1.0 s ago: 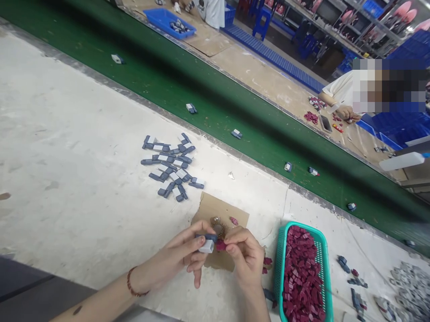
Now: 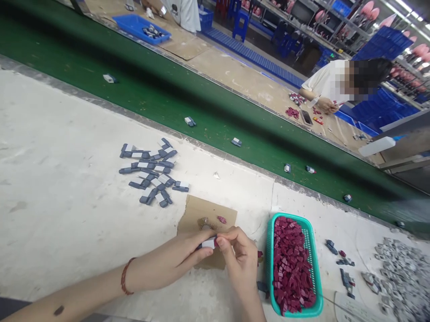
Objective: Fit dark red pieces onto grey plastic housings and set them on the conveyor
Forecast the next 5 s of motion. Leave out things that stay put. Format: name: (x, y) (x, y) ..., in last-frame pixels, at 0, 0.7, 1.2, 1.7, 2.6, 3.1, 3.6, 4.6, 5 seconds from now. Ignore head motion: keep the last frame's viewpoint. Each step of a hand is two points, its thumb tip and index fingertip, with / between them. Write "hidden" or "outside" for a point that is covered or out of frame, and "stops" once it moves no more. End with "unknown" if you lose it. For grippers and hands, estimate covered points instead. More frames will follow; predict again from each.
grey plastic housing: (208, 243) (275, 199) (306, 179) stops
grey plastic housing: (236, 141) (236, 141) (236, 141) (236, 141) (215, 196) (194, 227) (193, 230) (201, 238) (220, 236)
dark red piece: (216, 242) (292, 195) (316, 180) (316, 180) (316, 180) hidden hidden hidden hidden
dark red piece: hidden hidden hidden hidden (256, 248) (197, 226) (206, 226) (205, 236) (233, 239)
left hand: (213, 249)/(223, 249) (282, 175)/(286, 168) (312, 187)/(313, 179) (254, 181)/(251, 180) (238, 189)/(226, 198) (192, 227)/(191, 223) (191, 231)/(197, 223) (204, 237)/(218, 232) (222, 240)/(234, 232)
right hand: (218, 235)/(216, 243) (292, 266)/(285, 257) (299, 264)/(288, 257) unknown

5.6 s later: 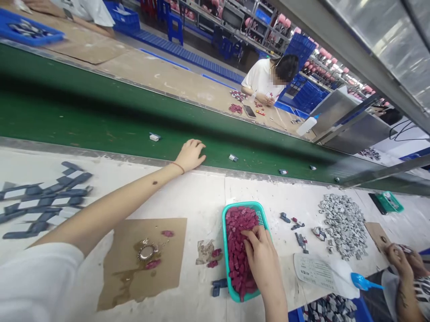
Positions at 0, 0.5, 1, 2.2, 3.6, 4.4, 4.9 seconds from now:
grey plastic housing: (229, 189) (273, 166) stops
grey plastic housing: (233, 157) (207, 173) (155, 203) (131, 261) (91, 280) (190, 153) (204, 151)
grey plastic housing: (155, 137) (155, 137) (155, 137) (155, 137) (155, 137) (155, 137) (192, 155)
dark red piece: (237, 188) (276, 169) stops
dark red piece: hidden hidden (118, 252) (93, 254) (80, 276) (196, 153) (211, 149)
left hand: (212, 155)/(212, 148) (246, 163)/(246, 158) (134, 205)/(142, 199) (108, 271)/(126, 245) (113, 275)/(125, 289) (197, 154)/(198, 152) (249, 162)/(250, 156)
right hand: (248, 237)/(240, 234) (246, 246)/(241, 240) (151, 248)/(140, 254) (143, 242)/(145, 245) (125, 266)/(119, 273) (242, 236)/(235, 234) (259, 238)/(251, 236)

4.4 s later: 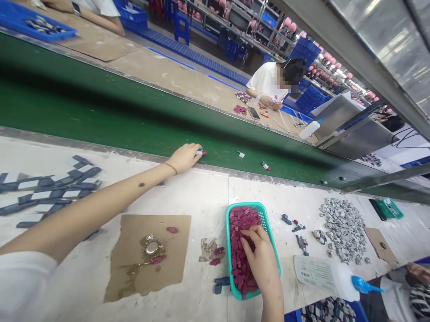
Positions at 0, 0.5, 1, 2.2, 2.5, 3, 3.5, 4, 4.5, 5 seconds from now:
grey plastic housing: (155, 179) (155, 179) (155, 179) (155, 179) (155, 179) (156, 177) (123, 197) (115, 241) (119, 250) (117, 255)
grey plastic housing: (199, 153) (213, 152) stops
grey plastic housing: (241, 154) (236, 162) (231, 173) outside hidden hidden hidden hidden hidden hidden
dark red piece: (204, 153) (219, 150) (219, 150) hidden hidden hidden hidden hidden hidden hidden
dark red piece: hidden hidden (229, 241) (162, 232) (159, 233) (144, 243) (127, 247) (144, 240) (139, 240) (123, 249)
left hand: (203, 154)/(204, 152) (252, 164)/(254, 158) (232, 166)/(235, 170) outside unknown
right hand: (245, 237)/(238, 234) (263, 239)/(255, 237) (236, 240)/(228, 238) (173, 226)/(173, 228) (170, 227)/(171, 227) (156, 239)/(152, 241) (144, 245)/(134, 255) (157, 237)/(151, 243) (156, 234)/(156, 238) (143, 245)/(141, 248)

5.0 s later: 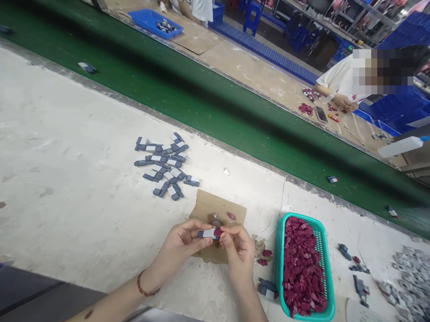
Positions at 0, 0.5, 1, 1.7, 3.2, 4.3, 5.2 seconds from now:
grey plastic housing: (208, 233) (218, 248) (245, 193) (358, 196) stops
grey plastic housing: (191, 182) (191, 182) (191, 182) (191, 182) (201, 199) (203, 229) (212, 232)
dark red piece: (218, 233) (224, 247) (251, 192) (271, 153) stops
dark red piece: hidden hidden hidden (313, 239) (212, 223) (202, 223) (231, 233)
left hand: (216, 238)/(209, 232) (215, 253)/(218, 258) (242, 195)/(239, 196) (207, 176)/(210, 171) (206, 199)/(209, 200) (210, 231)/(208, 239) (213, 238)/(214, 244)
right hand: (224, 232)/(219, 233) (226, 249)/(220, 252) (294, 231)/(291, 230) (294, 232)/(291, 227) (221, 230)/(210, 227) (225, 233)/(219, 232) (220, 236)/(214, 241)

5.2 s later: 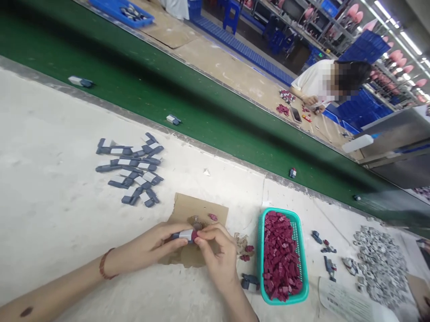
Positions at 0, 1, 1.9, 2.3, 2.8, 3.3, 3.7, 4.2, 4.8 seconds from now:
grey plastic housing: (183, 235) (251, 142) stops
grey plastic housing: (151, 198) (151, 198) (172, 200) (177, 203) (180, 215) (174, 230) (172, 233) (179, 237) (243, 158)
dark red piece: (194, 235) (245, 142) stops
dark red piece: hidden hidden (198, 228) (185, 229) (190, 228) (184, 234) (179, 230) (187, 235) (253, 161)
left hand: (191, 241)/(193, 246) (200, 161)/(204, 161) (179, 196)/(183, 202) (183, 205)/(186, 199) (188, 219)/(189, 210) (186, 213)/(176, 233) (185, 216)/(178, 235) (192, 224)/(176, 240) (244, 159)/(241, 156)
right hand: (198, 238)/(192, 243) (272, 254)/(270, 250) (206, 223)/(206, 222) (197, 230)/(188, 233) (203, 229)/(198, 231) (201, 236)/(195, 237) (197, 236)/(186, 236) (196, 242)/(185, 234) (272, 242)/(266, 237)

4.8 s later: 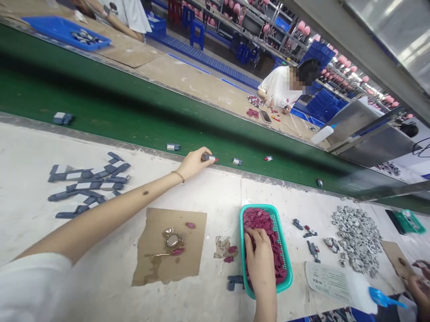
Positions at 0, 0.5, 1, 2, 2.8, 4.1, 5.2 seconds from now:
grey plastic housing: (208, 158) (231, 155) stops
grey plastic housing: (237, 162) (221, 171) (198, 183) (158, 243) (162, 247) (231, 156) (231, 156)
grey plastic housing: (173, 147) (173, 147) (173, 147) (173, 147) (173, 147) (239, 161) (152, 239)
dark red piece: (216, 160) (234, 159) stops
dark red piece: hidden (266, 239) (186, 234) (148, 232) (164, 240) hidden (229, 155)
dark red piece: hidden hidden hidden hidden hidden (240, 240) (167, 232)
left hand: (214, 160)/(212, 158) (257, 170)/(258, 165) (205, 171)/(201, 179) (156, 244)/(162, 238) (167, 250)/(174, 243) (248, 164)/(246, 163) (134, 226)/(144, 222)
right hand: (249, 233)/(243, 230) (261, 237)/(258, 233) (195, 230)/(196, 242) (180, 222)/(185, 236) (176, 232)/(179, 248) (245, 232)/(242, 243) (168, 228)/(168, 246)

